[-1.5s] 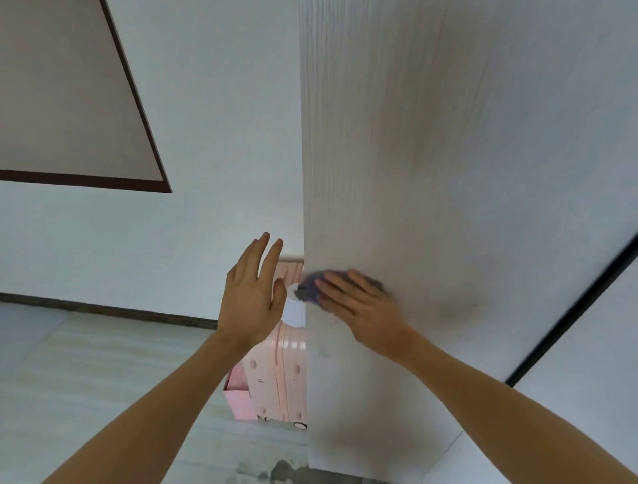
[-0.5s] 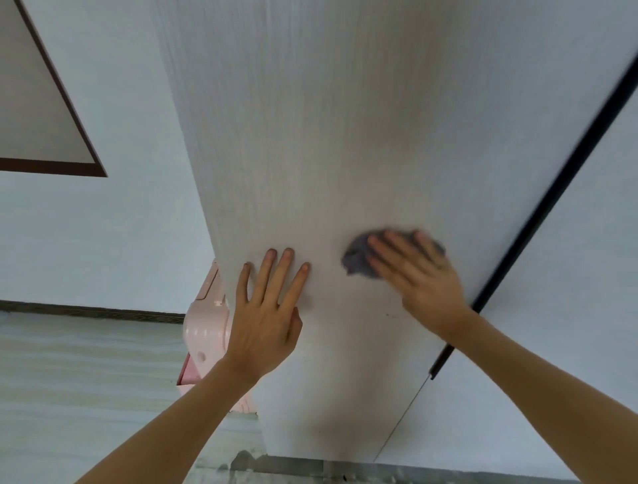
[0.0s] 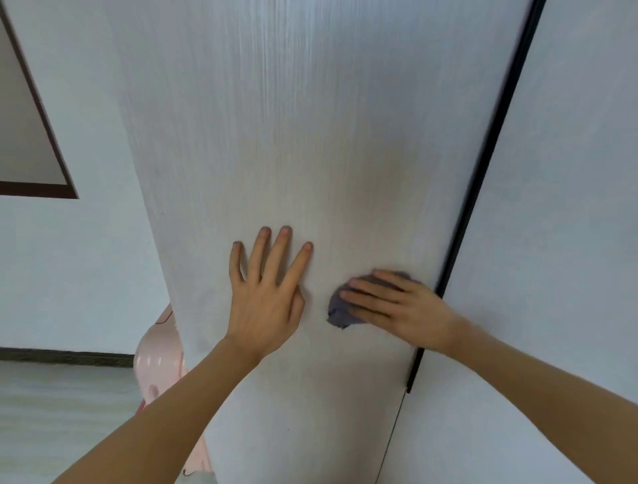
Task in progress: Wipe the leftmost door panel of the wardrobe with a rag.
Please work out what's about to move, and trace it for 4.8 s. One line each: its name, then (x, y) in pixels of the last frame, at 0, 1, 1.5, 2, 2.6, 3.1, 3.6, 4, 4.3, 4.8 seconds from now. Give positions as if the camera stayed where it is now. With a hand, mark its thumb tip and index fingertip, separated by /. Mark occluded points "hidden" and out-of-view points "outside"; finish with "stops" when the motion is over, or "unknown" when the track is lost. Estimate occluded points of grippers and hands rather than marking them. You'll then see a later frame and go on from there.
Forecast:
gray-purple rag: (364, 298) (362, 267) (231, 273) (166, 241) (210, 343) (283, 320) (340, 328) (346, 392) (366, 355) (383, 384)
left hand: (296, 278)/(302, 239) (311, 280)/(311, 237) (182, 269)/(165, 221) (113, 252)/(163, 255) (160, 307)/(165, 273) (182, 311)/(165, 279) (255, 366)/(258, 336) (296, 376)/(283, 339) (300, 372)/(285, 337) (323, 405)/(321, 375)
right hand: (365, 301)/(346, 295) (370, 291)/(355, 259) (257, 286)/(237, 261) (189, 257)/(168, 230) (221, 349)/(207, 331) (297, 333)/(285, 313) (352, 339)/(341, 320) (358, 395)/(348, 389) (384, 363)/(373, 352) (402, 395)/(388, 380)

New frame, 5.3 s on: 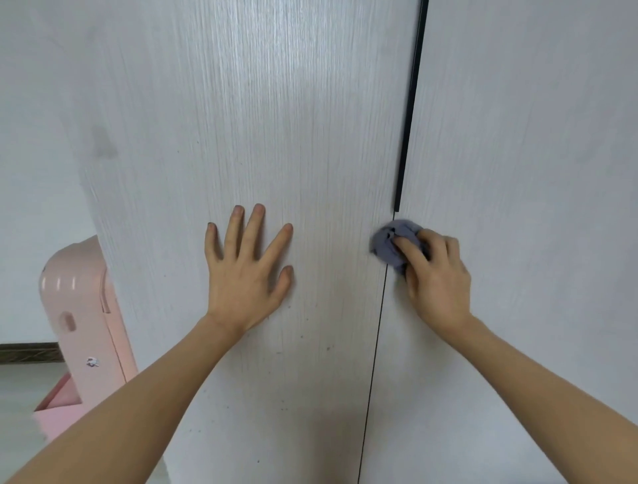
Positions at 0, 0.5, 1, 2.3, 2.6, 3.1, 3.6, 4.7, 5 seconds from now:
gray-purple rag: (397, 245) (322, 318) (294, 337) (251, 191) (215, 251) (208, 133) (141, 76) (186, 399) (206, 449)
left hand: (286, 261)/(282, 222) (233, 314)/(230, 274) (202, 329)/(203, 287) (108, 256)/(89, 212) (97, 223)/(79, 183) (74, 189)/(90, 175) (8, 151)/(71, 167) (132, 390)/(141, 349) (142, 407)/(144, 366)
right hand: (412, 261)/(401, 235) (337, 334)/(327, 306) (307, 346)/(292, 321) (258, 207)/(265, 171) (228, 255)/(215, 229) (217, 151)/(224, 103) (159, 90)/(150, 59) (205, 408)/(183, 388) (210, 452)/(202, 447)

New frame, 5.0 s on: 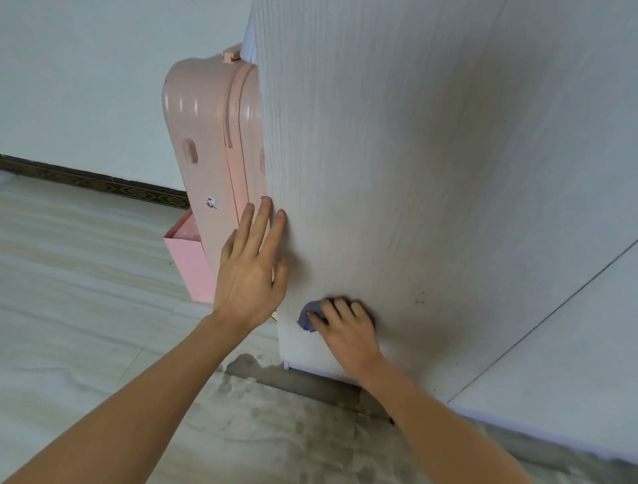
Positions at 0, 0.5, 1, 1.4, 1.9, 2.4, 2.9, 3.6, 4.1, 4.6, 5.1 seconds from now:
gray-purple rag: (322, 315) (402, 344) (495, 293) (560, 260) (476, 348) (462, 363) (429, 373) (360, 364) (320, 350) (299, 318) (311, 312)
left hand: (276, 254)/(278, 211) (332, 289)/(346, 248) (388, 302)/(408, 261) (400, 297)/(421, 256) (372, 335)/(396, 294) (373, 333)/(389, 303) (337, 334)/(352, 304) (302, 334)/(316, 303) (281, 339)/(293, 307) (265, 328)/(272, 297) (274, 323)/(277, 289)
right hand: (327, 320)/(319, 312) (420, 351)/(396, 335) (517, 307)/(500, 285) (581, 269)/(565, 246) (488, 358)/(484, 339) (476, 371)/(475, 354) (442, 381)/(451, 374) (371, 371)/(375, 359) (325, 361)/(320, 347) (309, 325)/(301, 310) (317, 319)/(313, 303)

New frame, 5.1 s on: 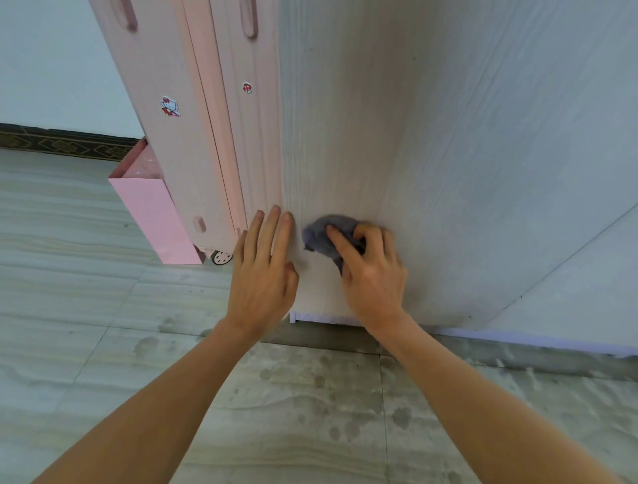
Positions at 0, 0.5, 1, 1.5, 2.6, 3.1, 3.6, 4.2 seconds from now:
gray-purple rag: (333, 237) (332, 304) (487, 327) (411, 326) (355, 291) (350, 235) (599, 13) (377, 57)
left hand: (284, 258)/(282, 213) (296, 302)/(294, 263) (357, 329)/(378, 295) (348, 328)/(378, 292) (306, 318)/(326, 267) (283, 272)/(296, 204) (314, 164)/(331, 48) (276, 46)/outside
right hand: (342, 244)/(333, 226) (320, 324)/(312, 309) (483, 352)/(478, 344) (414, 335)/(407, 326) (357, 293)/(366, 280) (361, 231)/(360, 221) (600, 8)/outside (375, 96)/(379, 11)

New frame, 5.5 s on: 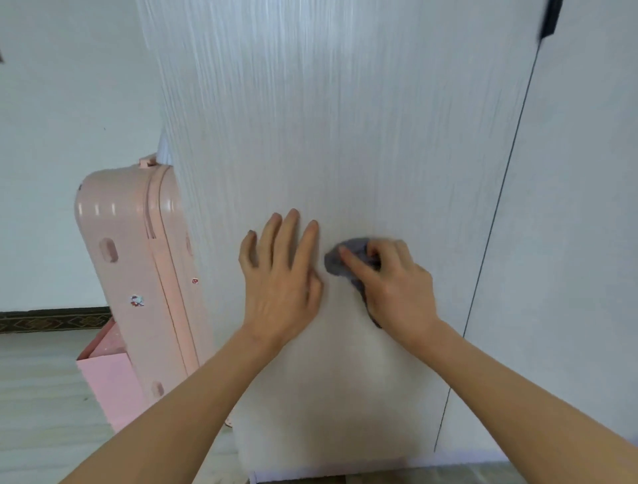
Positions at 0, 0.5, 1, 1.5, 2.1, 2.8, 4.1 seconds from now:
gray-purple rag: (353, 263) outside outside outside outside outside hidden
left hand: (306, 266)/(305, 223) (248, 109)/(249, 71) (154, 8)/outside outside outside unknown
right hand: (360, 266)/(343, 244) outside outside outside outside outside unknown

